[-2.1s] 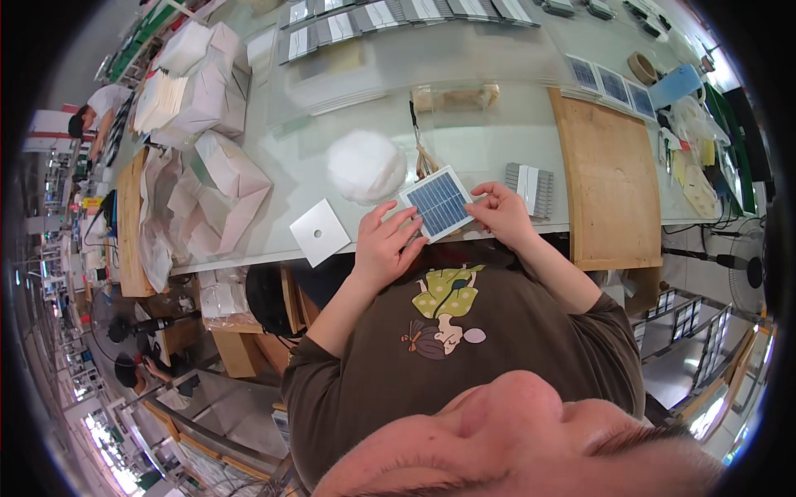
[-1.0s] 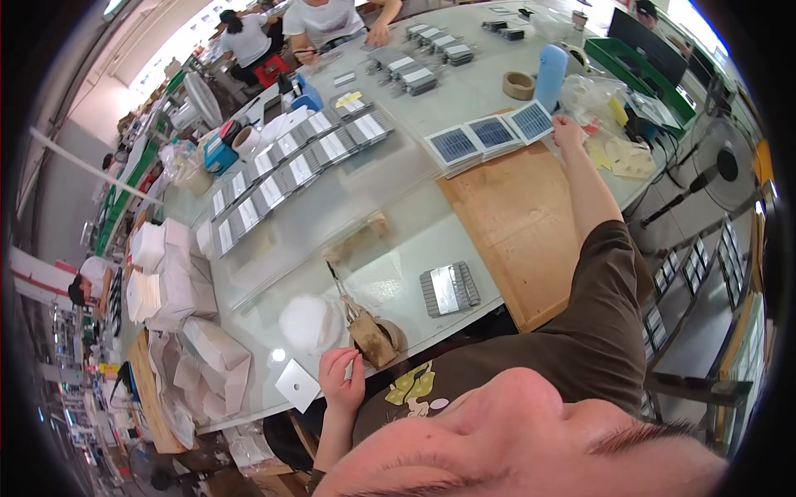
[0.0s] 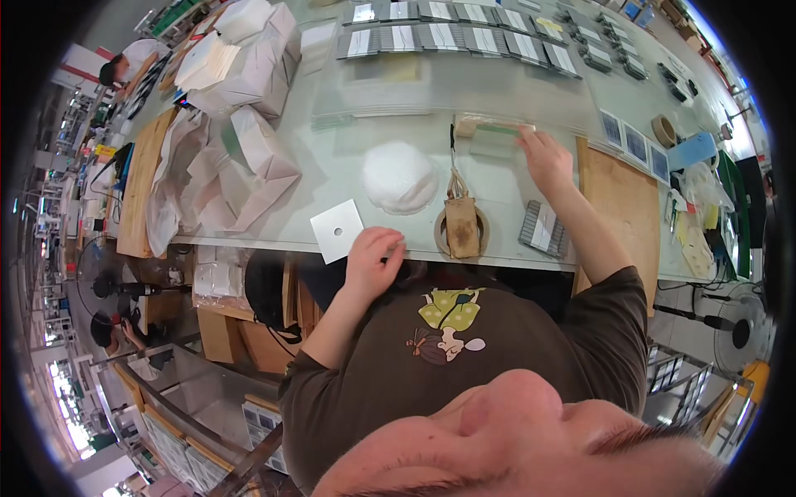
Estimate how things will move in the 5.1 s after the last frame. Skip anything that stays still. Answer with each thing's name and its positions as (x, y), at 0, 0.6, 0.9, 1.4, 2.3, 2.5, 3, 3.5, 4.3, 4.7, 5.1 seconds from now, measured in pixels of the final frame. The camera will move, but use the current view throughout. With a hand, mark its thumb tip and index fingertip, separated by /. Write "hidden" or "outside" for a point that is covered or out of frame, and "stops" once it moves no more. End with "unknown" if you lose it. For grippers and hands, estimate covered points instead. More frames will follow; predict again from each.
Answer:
clear glass square: (498, 139) (496, 195) (470, 234) (458, 223) (460, 228) (461, 229) (461, 230) (462, 229) hidden hidden hidden
translucent film sheet: hidden (403, 171) (398, 170) (446, 232) (461, 226) (461, 227) (462, 227) (462, 227) hidden hidden hidden
solar cell, blue front and striped grey back: (545, 229) (545, 229) (545, 229) (545, 229) (545, 229) (545, 229) (545, 229) (543, 230) (459, 227) stops
left hand: (401, 245)/(400, 238) (393, 181)/(390, 180) (384, 176)/(382, 175) (416, 211)/(435, 213) (441, 222)/(431, 204) (442, 222)/(432, 204) (443, 262)/(440, 244) (436, 260)/(438, 251) stops
right hand: (523, 142)/(523, 128) (526, 184)/(518, 181) (491, 241)/(493, 224) (482, 221)/(483, 194) (483, 234)/(490, 216) (483, 234)/(490, 214) (545, 223)/(557, 200) (551, 221)/(558, 210) (464, 210)/(462, 203) stops

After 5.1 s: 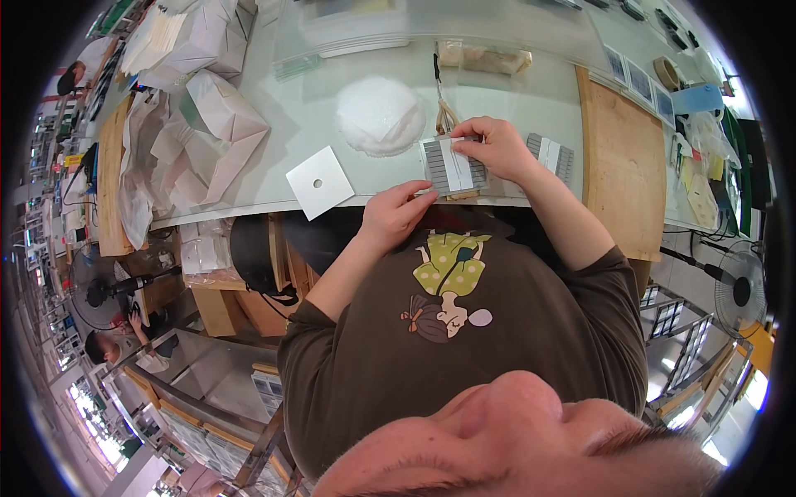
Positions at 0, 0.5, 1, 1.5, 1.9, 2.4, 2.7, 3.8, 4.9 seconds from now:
white square sheet with hole: (320, 183) (320, 183) (320, 183) (320, 183) (319, 181) (315, 179) (271, 159) (451, 163) (451, 163)
left hand: (426, 204)/(432, 194) (426, 203)/(432, 196) (426, 203)/(433, 195) (389, 207)/(383, 196) (323, 217)/(313, 196) (300, 203)/(302, 194) (262, 188)/(262, 180) (438, 174)/(419, 186) (414, 184)/(431, 169)
right hand: (457, 147)/(455, 137) (489, 141)/(482, 133) (487, 143)/(479, 133) (500, 146)/(497, 133) (509, 201)/(503, 177) (505, 198)/(503, 173) (510, 199)/(505, 178) (475, 177)/(480, 151) (497, 188)/(484, 178)

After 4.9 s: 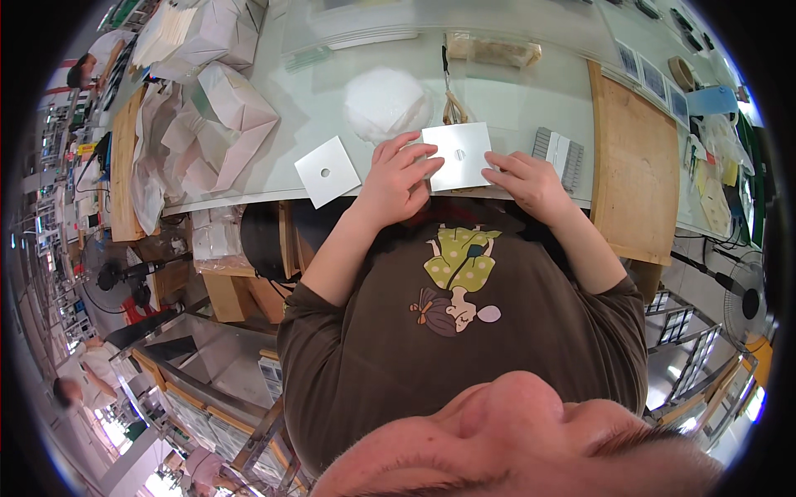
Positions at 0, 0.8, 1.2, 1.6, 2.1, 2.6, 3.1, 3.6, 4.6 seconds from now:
solar cell, blue front and striped grey back: hidden (460, 159) (459, 160) (459, 161) (461, 159) (647, 126) (677, 104) stops
clear glass square: hidden hidden hidden hidden hidden hidden hidden (494, 60) (468, 161)
translucent film sheet: hidden hidden hidden hidden hidden hidden (380, 99) (384, 108) (399, 137)
left hand: (421, 176)/(438, 161) (421, 151)/(414, 156) (438, 182)/(442, 195) (436, 184)/(439, 196) (433, 183)/(428, 196) (379, 114)/(375, 113) (378, 119)/(370, 121) (360, 123)/(359, 121) (385, 154)/(388, 145)
right hand: (505, 183)/(491, 172) (504, 171)/(506, 154) (494, 166)/(497, 154) (492, 170)/(497, 160) (491, 169)/(494, 169) (662, 139)/(660, 137) (679, 113)/(681, 115) (509, 70)/(518, 46) (498, 170)/(504, 157)

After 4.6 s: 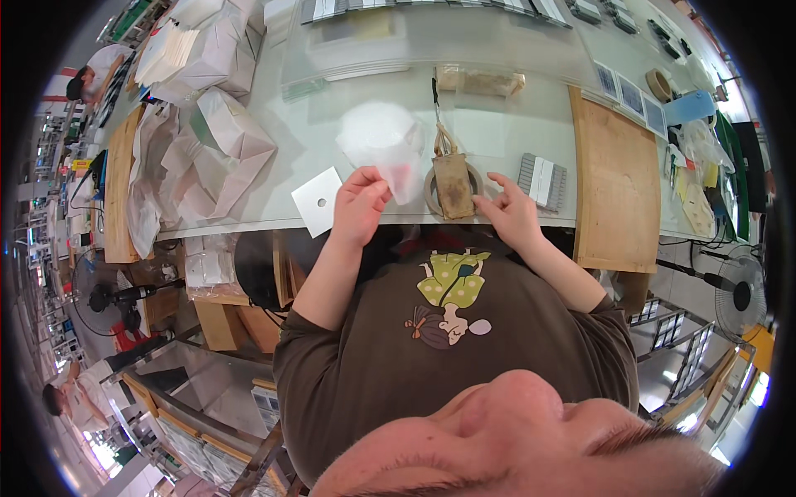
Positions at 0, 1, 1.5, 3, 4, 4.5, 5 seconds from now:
translucent film sheet: (393, 168) (449, 186) (453, 185) hidden hidden hidden hidden
solar cell, blue front and striped grey back: (542, 181) (542, 181) (542, 181) (453, 186) (455, 186) (455, 186) (457, 179)
left hand: (380, 184)/(383, 175) (435, 189)/(422, 196) (436, 195)/(420, 193) (429, 221)/(436, 212) (425, 225)/(434, 216) (427, 224)/(433, 215) (328, 230)/(312, 211)
right hand: (486, 196)/(491, 184) (471, 188)/(481, 161) (492, 183)/(504, 155) (457, 169)/(452, 157) (483, 162)/(476, 155) (482, 163)/(475, 155) (506, 159)/(501, 152)

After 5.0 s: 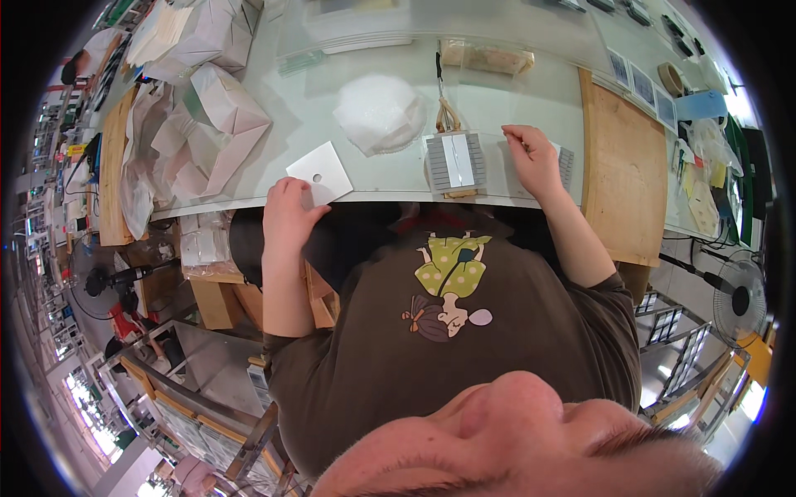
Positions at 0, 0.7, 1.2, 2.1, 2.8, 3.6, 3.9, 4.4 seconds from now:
white square sheet with hole: (318, 175) (412, 153) (489, 117) (468, 138) (455, 160) (455, 161) hidden hidden
left hand: (324, 207)/(306, 187) (403, 189)/(404, 177) (427, 199)/(435, 187) (426, 188)/(427, 177) (434, 172)/(422, 181) (420, 176)/(434, 168) (433, 153)/(430, 134) (419, 173)/(417, 178)
right hand: (512, 138)/(506, 131) (466, 168)/(451, 167) (521, 120)/(501, 121) (506, 137)/(486, 142) (475, 174)/(492, 184) (500, 187)/(485, 176) (491, 178)/(491, 153) (496, 174)/(497, 155)

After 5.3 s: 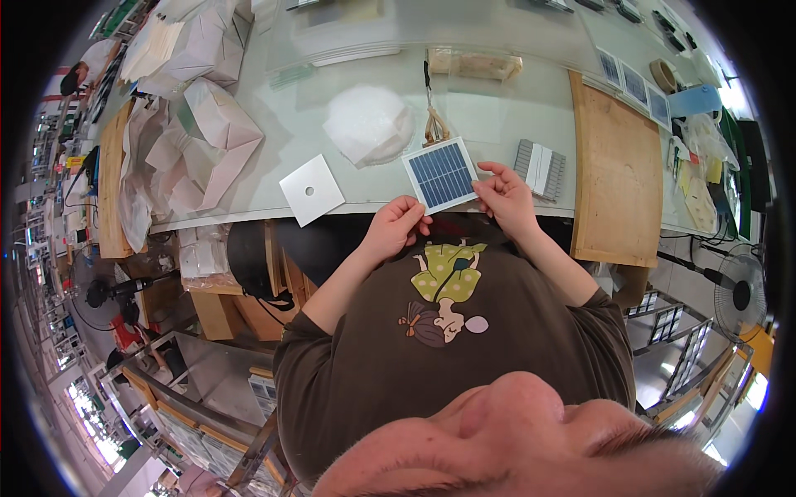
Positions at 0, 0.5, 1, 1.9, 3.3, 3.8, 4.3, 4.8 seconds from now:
solar cell, blue front and striped grey back: (442, 175) (442, 175) (443, 176) (464, 167) (656, 106) (654, 104) (660, 101) (660, 101)
left hand: (420, 206)/(423, 214) (424, 214)/(427, 214) (424, 215)/(425, 216) (450, 202)/(444, 179) (435, 199)/(437, 192) (437, 205)/(440, 198) (419, 208)/(420, 200) (368, 160)/(365, 151)
right hand: (476, 185)/(478, 168) (483, 183)/(481, 172) (482, 187)/(481, 172) (477, 176)/(482, 171) (653, 106)/(664, 106) (646, 116)/(655, 103) (508, 102)/(513, 69) (517, 64)/(518, 56)

